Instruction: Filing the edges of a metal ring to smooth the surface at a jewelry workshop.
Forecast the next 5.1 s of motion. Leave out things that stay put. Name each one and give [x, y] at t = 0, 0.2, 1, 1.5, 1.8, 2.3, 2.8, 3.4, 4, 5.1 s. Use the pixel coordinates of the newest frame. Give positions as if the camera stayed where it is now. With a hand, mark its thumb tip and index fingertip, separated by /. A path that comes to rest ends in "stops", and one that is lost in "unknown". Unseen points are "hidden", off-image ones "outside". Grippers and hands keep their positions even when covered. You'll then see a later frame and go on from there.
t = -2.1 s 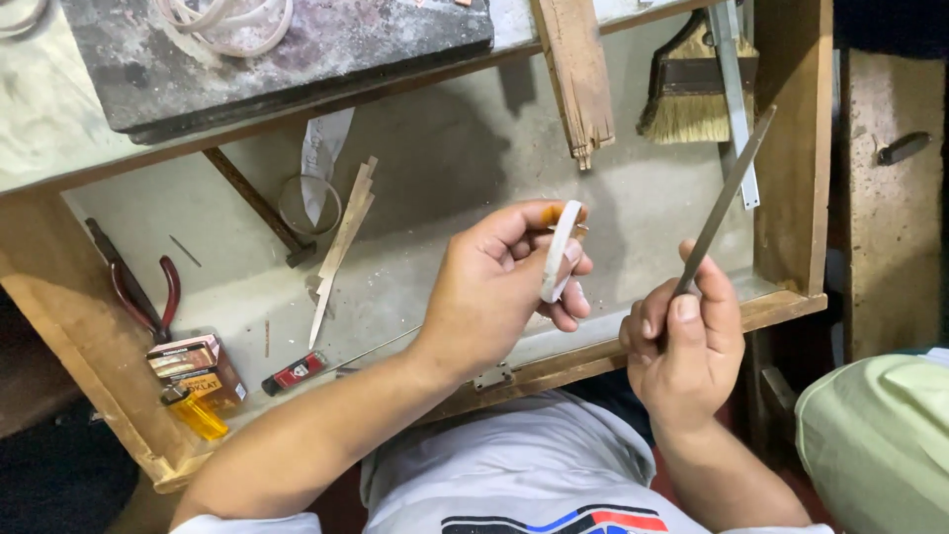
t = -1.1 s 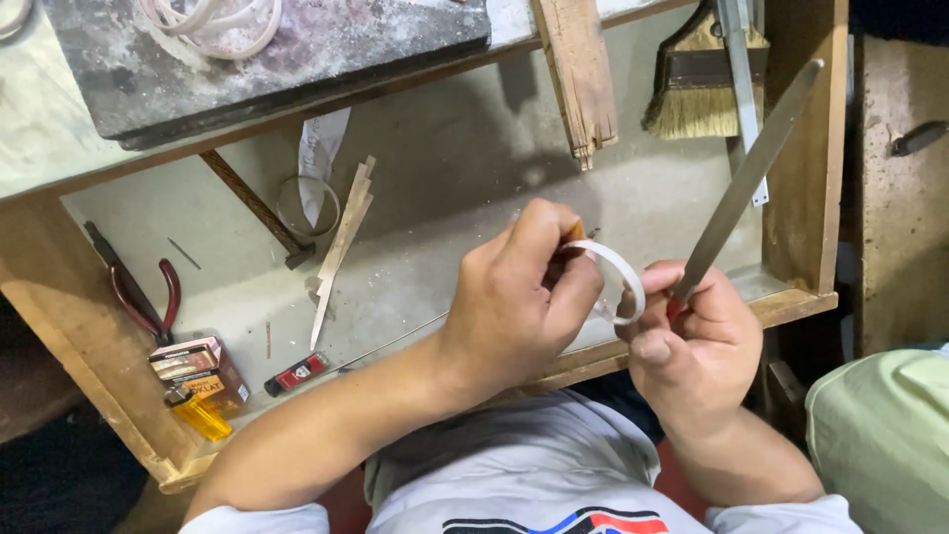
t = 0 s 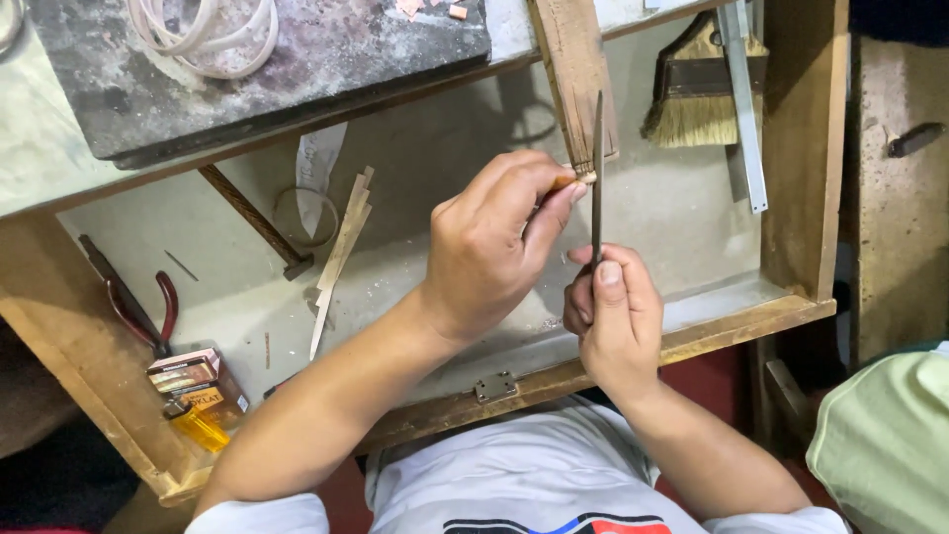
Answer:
silver metal bangle: [586, 177] [585, 177] [580, 177] [583, 180] [579, 177] [585, 178] [581, 180] [605, 235] [612, 295] [635, 356]
long metal hand file: [598, 181] [598, 175] [601, 125] [604, 134] [602, 120] [603, 146] [600, 161] [734, 230] [721, 222] [700, 176]
left hand: [576, 186]/[564, 182] [577, 186]/[564, 182] [572, 184]/[562, 185] [573, 186]/[562, 185] [573, 186]/[564, 180] [572, 185]/[564, 180] [575, 185]/[562, 180] [573, 221]/[566, 220] [603, 288]/[602, 276] [607, 332]/[584, 310]
right hand: [608, 263]/[576, 261] [606, 262]/[576, 256] [605, 236]/[577, 226] [605, 237]/[578, 227] [607, 231]/[581, 218] [605, 242]/[577, 234] [608, 248]/[580, 242] [703, 310]/[669, 292] [660, 328]/[649, 305] [628, 302]/[627, 299]

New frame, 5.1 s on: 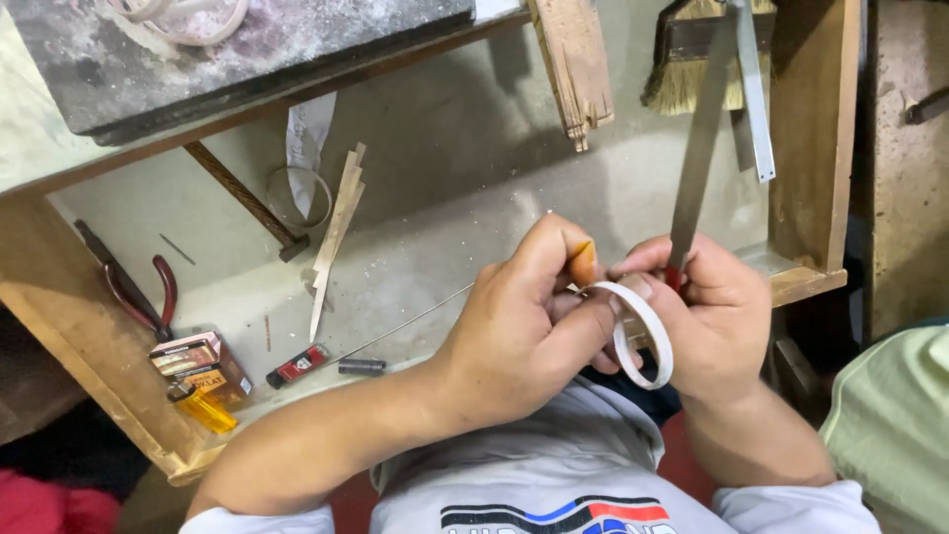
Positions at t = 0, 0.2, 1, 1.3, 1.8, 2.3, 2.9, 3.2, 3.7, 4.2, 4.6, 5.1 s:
silver metal bangle: [635, 329] [604, 272] [562, 133] [563, 129] [593, 276] [604, 272] [604, 283] [604, 273] [588, 138] [605, 210] [622, 258] [620, 264]
long metal hand file: [703, 141] [765, 92] [628, 138] [608, 102] [704, 106] [743, 208] [730, 224] [753, 191] [654, 50] [704, 114] [733, 201] [747, 239]
left hand: [605, 304]/[581, 282] [593, 270]/[567, 249] [577, 148]/[537, 135] [577, 145]/[546, 136] [619, 236]/[622, 205] [574, 276]/[596, 240] [573, 285]/[595, 264] [572, 255]/[590, 239] [570, 161]/[562, 151] [590, 216]/[598, 197] [600, 266]/[621, 257] [600, 274]/[624, 265]
right hand: [628, 276]/[628, 273] [684, 216]/[648, 223] [719, 219]/[687, 194] [697, 195]/[673, 167] [652, 250]/[635, 235] [640, 298]/[644, 278] [633, 306]/[636, 276] [638, 286]/[646, 265] [614, 128]/[619, 136] [637, 211]/[640, 202] [651, 270]/[651, 251] [653, 284]/[653, 267]

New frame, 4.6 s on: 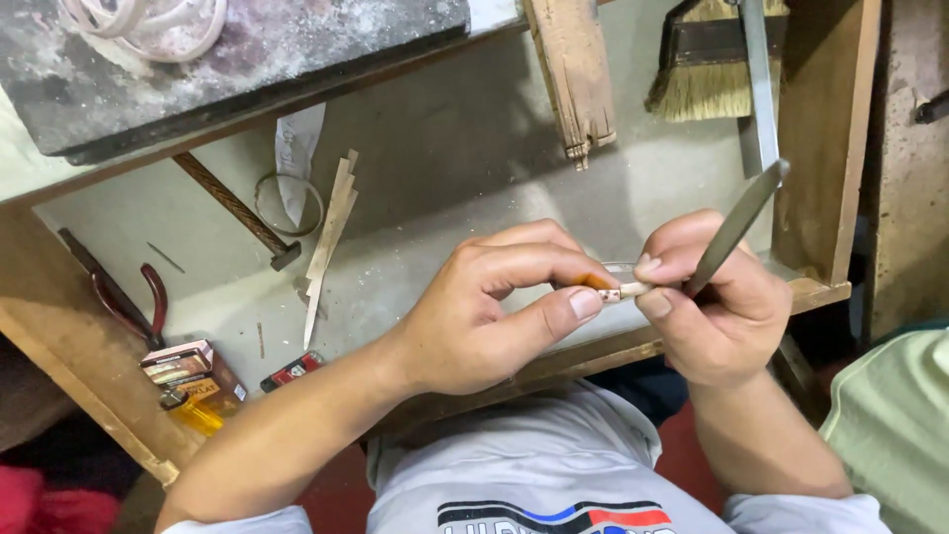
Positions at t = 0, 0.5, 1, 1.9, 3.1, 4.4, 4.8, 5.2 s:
silver metal bangle: [620, 285] [617, 293] [614, 287] [595, 152] [581, 153] [580, 153] [587, 157] [588, 153]
long metal hand file: [737, 225] [750, 267] [723, 271] [666, 50] [597, 131] [596, 124] [597, 116] [601, 146]
left hand: [596, 300]/[618, 288] [596, 311]/[621, 300] [592, 308]/[616, 293] [565, 171]/[550, 161] [566, 170]/[558, 171] stops
right hand: [650, 294]/[650, 272] [652, 309]/[651, 291] [643, 304]/[647, 287] [640, 144]/[635, 117] [601, 253]/[614, 201] [606, 246]/[617, 193] [608, 232]/[619, 174] [613, 248]/[616, 194]

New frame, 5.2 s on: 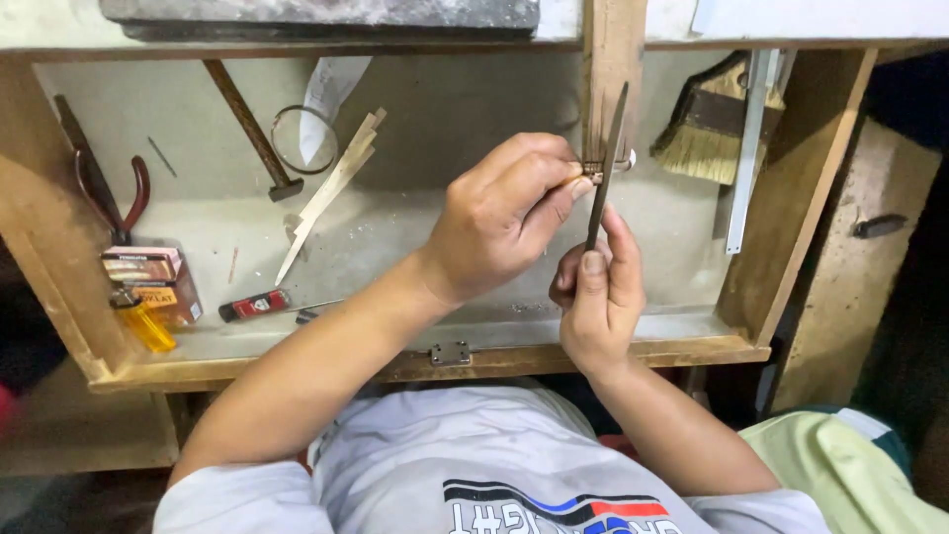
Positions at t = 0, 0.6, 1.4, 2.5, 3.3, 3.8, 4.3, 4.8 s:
long metal hand file: [607, 168] [603, 161] [610, 140] [611, 154] [613, 139] [613, 127] [615, 139] [607, 160]
right hand: [593, 260]/[607, 213] [606, 245]/[571, 233] [598, 241]/[570, 238] [594, 245]/[568, 238] [595, 238]/[569, 230] [599, 232]/[573, 224] [595, 240]/[568, 232] [594, 246]/[568, 239]

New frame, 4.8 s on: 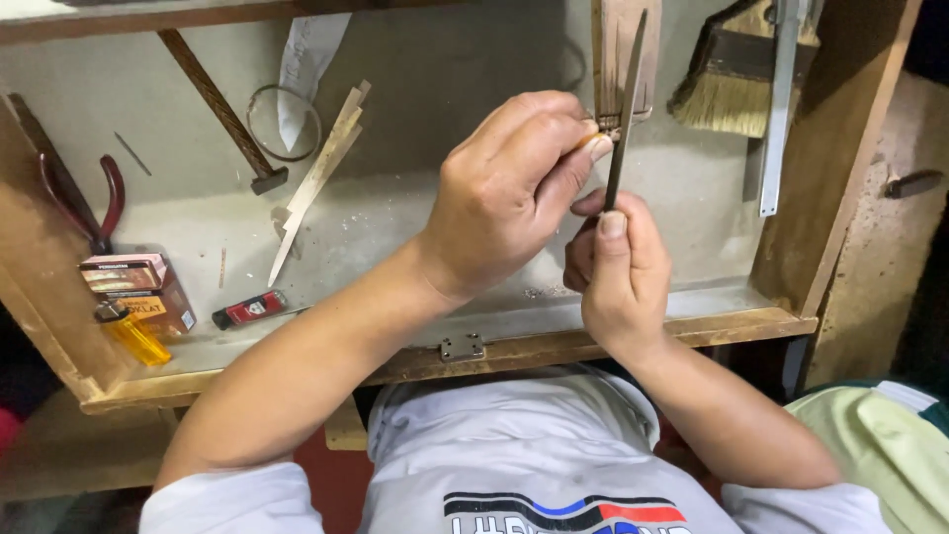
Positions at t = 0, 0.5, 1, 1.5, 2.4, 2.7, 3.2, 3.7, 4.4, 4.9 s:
silver metal bangle: [614, 128] [617, 124] [618, 123] [616, 126] [634, 261] [639, 262] [651, 279] [638, 346] [657, 339] [657, 337]
long metal hand file: [626, 113] [624, 118] [629, 99] [630, 89] [818, 187] [873, 174] [789, 143] [666, 324] [717, 334] [715, 340]
left hand: [596, 135]/[584, 135] [597, 137]/[585, 137] [600, 136]/[586, 136] [598, 137]/[587, 137] [584, 241]/[595, 244] [597, 246]/[606, 251] [597, 261]/[610, 243] [607, 332]/[629, 330] [640, 373]/[650, 360] [646, 373]/[659, 359]
right hand: [617, 214]/[584, 210] [616, 217]/[584, 214] [619, 213]/[588, 206] [619, 207]/[587, 203] [715, 292]/[696, 265] [747, 311]/[704, 276] [692, 281]/[692, 252] [666, 378]/[663, 347] [695, 343]/[690, 333] [691, 345]/[690, 332]

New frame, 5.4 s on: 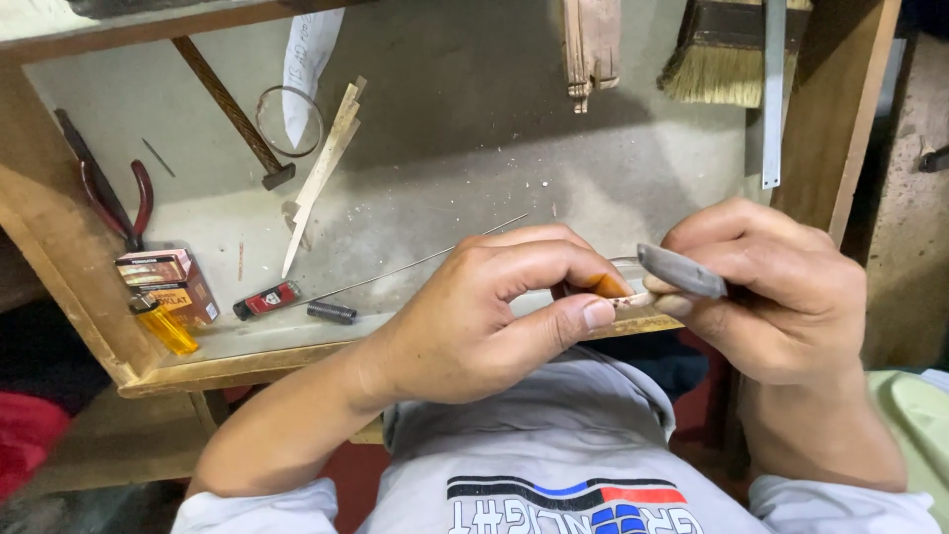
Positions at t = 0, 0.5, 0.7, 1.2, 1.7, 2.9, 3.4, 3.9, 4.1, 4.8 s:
silver metal bangle: [629, 288] [621, 260] [616, 251] [609, 243] [609, 228] [578, 95] stops
long metal hand file: [682, 271] [647, 276] [634, 270] [631, 109] [669, 70] [601, 100] [599, 114] [603, 85] [604, 71] [605, 64]
left hand: [608, 308]/[622, 299] [613, 305]/[607, 302] [610, 300]/[608, 289] [583, 222]/[603, 225] [570, 212]/[602, 222] [565, 109]/[556, 107] stops
right hand: [668, 296]/[661, 273] [670, 266]/[661, 263] [678, 257]/[658, 256] [637, 223]/[636, 206] [665, 152]/[627, 184] [602, 195]/[564, 231] [594, 201]/[562, 240] [597, 179]/[564, 224] [596, 178]/[564, 221] [597, 172]/[564, 213]

